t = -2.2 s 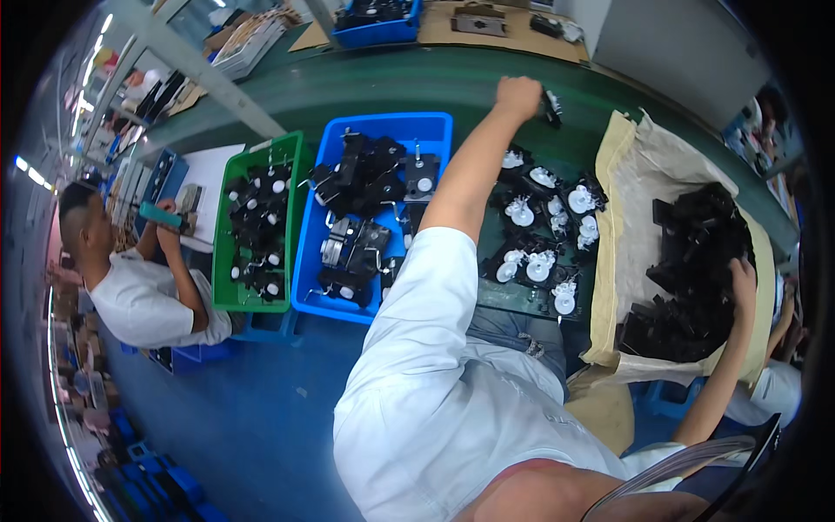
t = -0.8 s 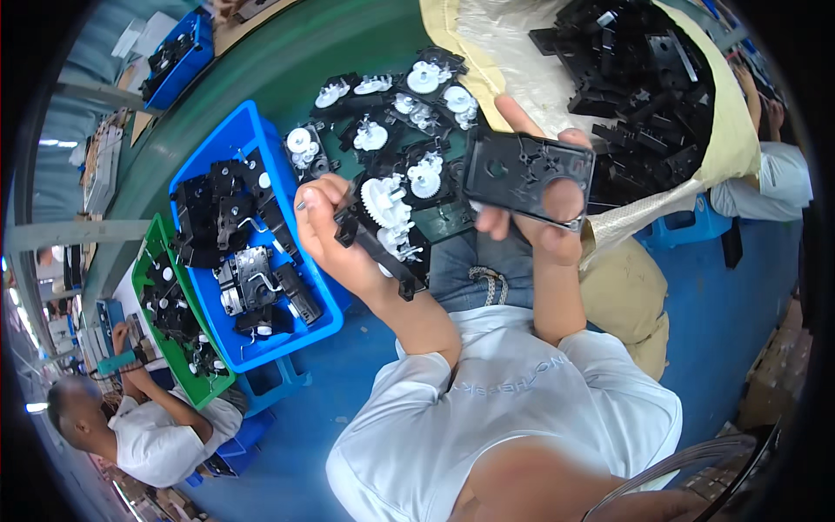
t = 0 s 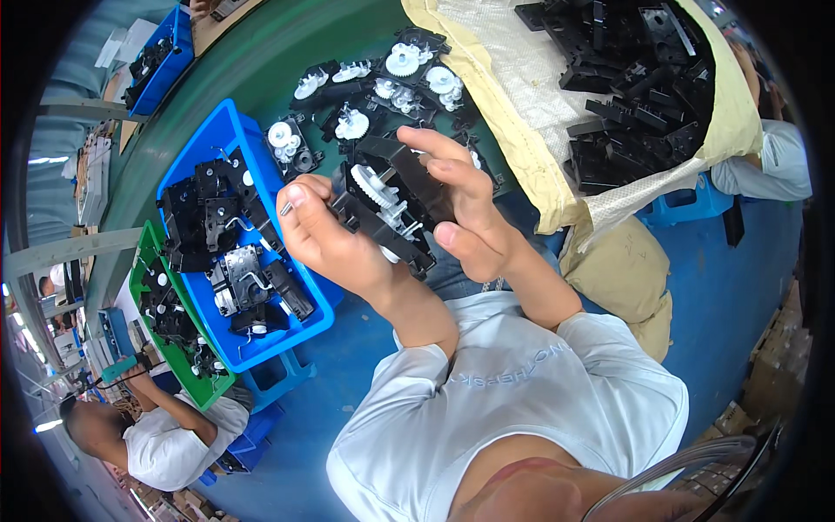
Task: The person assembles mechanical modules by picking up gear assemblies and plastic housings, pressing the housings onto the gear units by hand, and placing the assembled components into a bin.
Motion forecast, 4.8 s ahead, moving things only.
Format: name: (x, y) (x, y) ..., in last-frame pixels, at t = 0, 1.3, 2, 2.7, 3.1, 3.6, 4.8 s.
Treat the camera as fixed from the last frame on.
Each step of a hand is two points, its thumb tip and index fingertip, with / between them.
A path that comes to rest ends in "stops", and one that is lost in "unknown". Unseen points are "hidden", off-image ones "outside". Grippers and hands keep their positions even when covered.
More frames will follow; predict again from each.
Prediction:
black base with white gears and metal crank: (381, 213) (392, 198) (206, 388) hidden hidden hidden hidden
black plastic housing cover: (420, 185) (413, 190) (201, 376) hidden hidden hidden hidden
black base with white gears and metal crank: hidden hidden outside outside outside outside (433, 192)
left hand: (289, 192)/(322, 195) (336, 162)/(357, 160) (172, 410)/(185, 400) (212, 98)/(211, 97) (289, 55)/(284, 58) outside (351, 165)/(382, 169)
right hand: (439, 234)/(417, 166) (458, 245)/(409, 177) (415, 224)/(370, 196) (541, 189)/(527, 180) (694, 162)/(693, 144) (563, 48)/(573, 41) (523, 180)/(545, 138)

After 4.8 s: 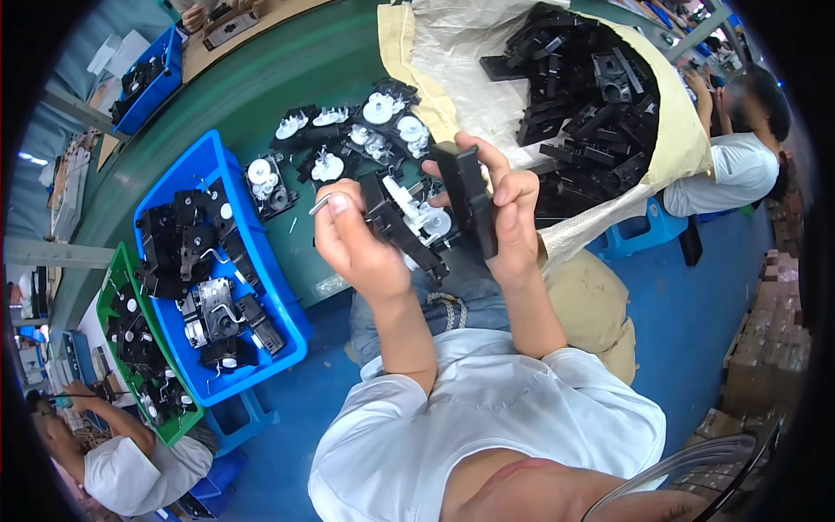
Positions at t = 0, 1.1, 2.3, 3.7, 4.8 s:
black base with white gears and metal crank: (407, 224) (432, 220) (358, 256) hidden hidden
black plastic housing cover: (470, 198) (470, 207) (383, 238) hidden hidden
left hand: (333, 199)/(361, 205) (371, 183)/(400, 196) (419, 280)/(349, 216) (335, 63)/(332, 70) (299, 10)/(288, 15)
right hand: (484, 213)/(504, 176) (481, 222)/(493, 186) (430, 283)/(407, 214) (593, 177)/(585, 152) (602, 107)/(603, 92)

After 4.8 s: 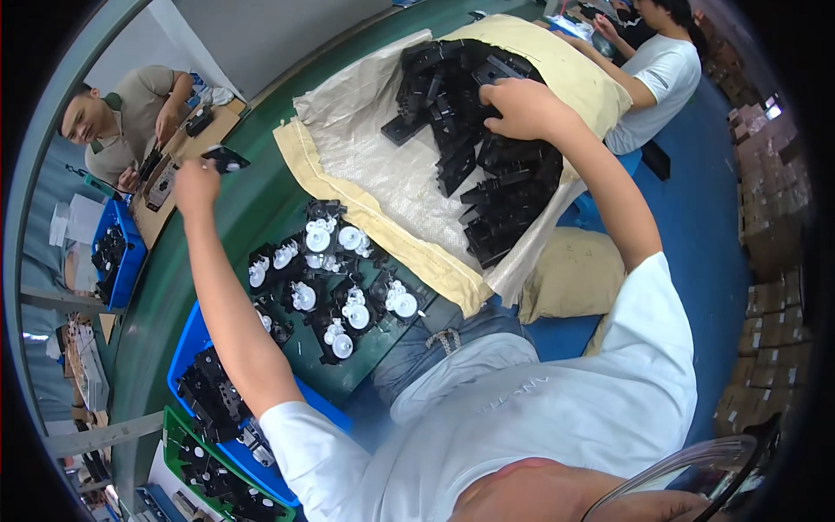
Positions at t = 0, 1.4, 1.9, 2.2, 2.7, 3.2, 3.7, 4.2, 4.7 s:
black base with white gears and metal crank: (226, 161) (363, 335) (369, 335) (371, 329) (374, 324) (381, 357) (271, 481) hidden hidden
black plastic housing cover: hidden (419, 265) (393, 302) (391, 304) (388, 309) (385, 342) (264, 471) hidden hidden
black plastic housing cover: hidden hidden hidden hidden hidden hidden hidden (449, 230) (463, 207)
left hand: (209, 161)/(203, 168) (302, 342)/(326, 336) (313, 339)/(338, 334) (314, 334)/(339, 329) (320, 321)/(342, 313) (361, 358)/(358, 350) (285, 478)/(270, 485) (252, 463)/(238, 468) (334, 358)/(323, 357)
right hand: (497, 124)/(494, 107) (462, 268)/(438, 236) (416, 314)/(407, 279) (412, 320)/(402, 288) (406, 322)/(401, 299) (408, 338)/(357, 289) (392, 386)/(365, 370) (484, 252)/(470, 242) (484, 195)/(467, 178)

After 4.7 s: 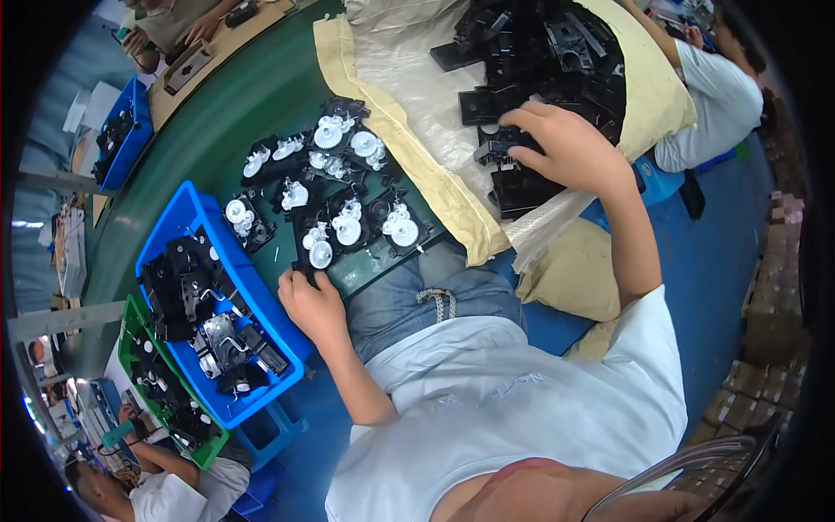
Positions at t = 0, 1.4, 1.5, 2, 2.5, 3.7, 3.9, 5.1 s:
black base with white gears and metal crank: (316, 249) (315, 250) (320, 263) (337, 260) (348, 253) (192, 459) (202, 474) hidden
black plastic housing cover: (502, 146) (471, 196) (449, 204) (381, 226) (383, 230) (190, 445) (201, 465) hidden
left hand: (314, 276)/(301, 272) (274, 270)/(287, 266) (269, 278)/(288, 270) (269, 250)/(297, 255) (285, 238)/(311, 240) (199, 445)/(203, 450) (192, 465)/(208, 472) (190, 177)/(185, 181)
right hand: (528, 142)/(514, 119) (470, 235)/(418, 178) (444, 239)/(408, 182) (378, 244)/(367, 200) (384, 241)/(366, 205) (361, 293)/(321, 272) (361, 285)/(337, 277) (624, 221)/(623, 205)

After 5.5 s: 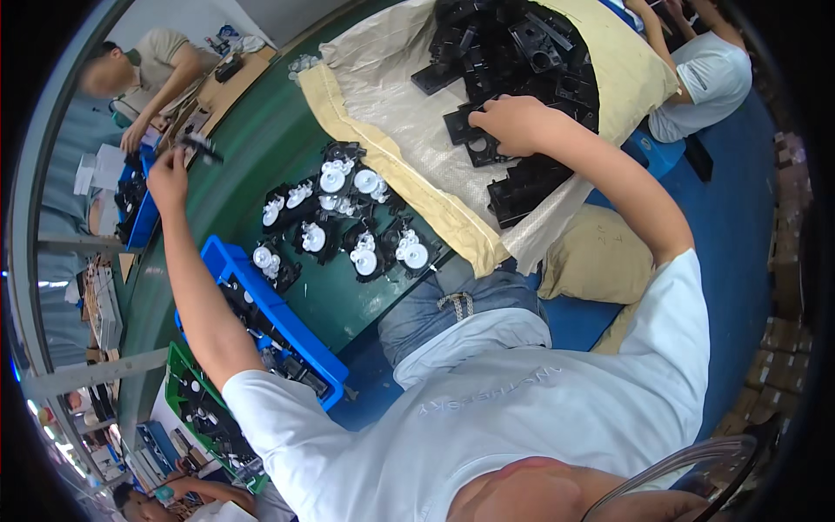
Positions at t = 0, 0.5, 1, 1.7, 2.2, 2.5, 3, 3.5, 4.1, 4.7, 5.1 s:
black base with white gears and metal crank: (200, 147) (186, 406) (362, 341) (369, 283) (374, 273) (379, 267) (381, 266) (373, 259) (383, 336) (159, 426) (163, 393)
black plastic housing cover: (488, 147) (466, 122) (429, 243) (402, 244) (404, 241) (405, 235) (405, 242) (388, 242) (379, 320) (154, 418) (162, 388)
left hand: (181, 154)/(176, 161) (141, 234)/(172, 217) (284, 321)/(310, 323) (307, 271)/(331, 265) (313, 264)/(337, 257) (317, 257)/(339, 252) (325, 255)/(347, 251) (323, 259)/(342, 238) (395, 356)/(354, 334) (165, 418)/(169, 432) (154, 275)/(151, 277)
right hand: (502, 135)/(486, 119) (493, 114)/(465, 101) (469, 232)/(411, 212) (411, 259)/(383, 218) (411, 249)/(382, 214) (414, 242)/(384, 214) (410, 242)/(385, 218) (394, 246)/(373, 215) (371, 298)/(327, 290) (325, 327)/(296, 299) (379, 296)/(382, 291)

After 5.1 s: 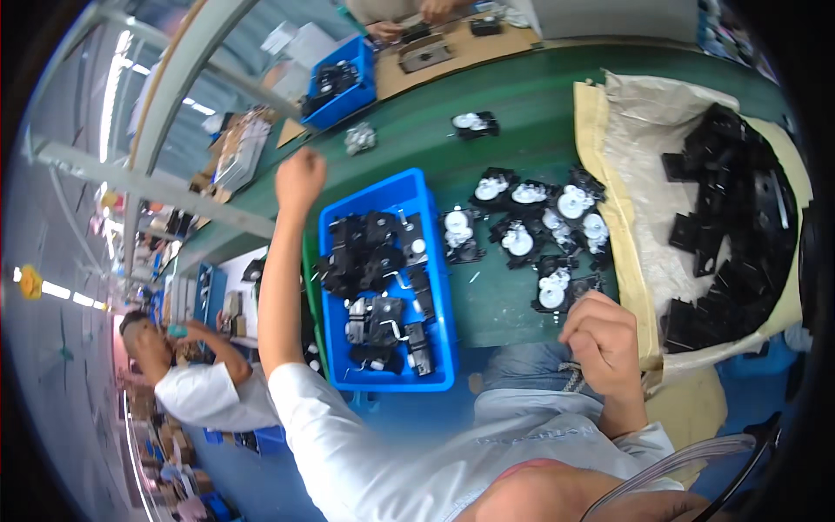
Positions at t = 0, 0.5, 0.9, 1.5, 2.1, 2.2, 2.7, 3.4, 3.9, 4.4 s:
black base with white gears and metal crank: (474, 124) (474, 124) (487, 56) (542, 316) (549, 327) (552, 324) (557, 322) (571, 321) (558, 340) (354, 356)
black plastic housing cover: (708, 251) (708, 251) (692, 241) (688, 314) (588, 323) (586, 320) (587, 316) (590, 321) (562, 327) (354, 347)
left hand: (319, 166)/(313, 166) (413, 125)/(407, 125) (464, 44)/(452, 54) (491, 279)/(513, 277) (511, 294)/(529, 301) (518, 293)/(534, 302) (523, 290)/(540, 299) (550, 292)/(562, 298) (566, 368)/(531, 304) (358, 373)/(331, 358)
right hand: (562, 340)/(565, 337) (688, 311)/(696, 321) (697, 233)/(715, 202) (662, 341)/(698, 283) (589, 342)/(582, 277) (586, 342)/(580, 278) (588, 337)/(584, 275) (596, 326)/(581, 279) (609, 322)/(584, 271) (495, 341)/(471, 334)

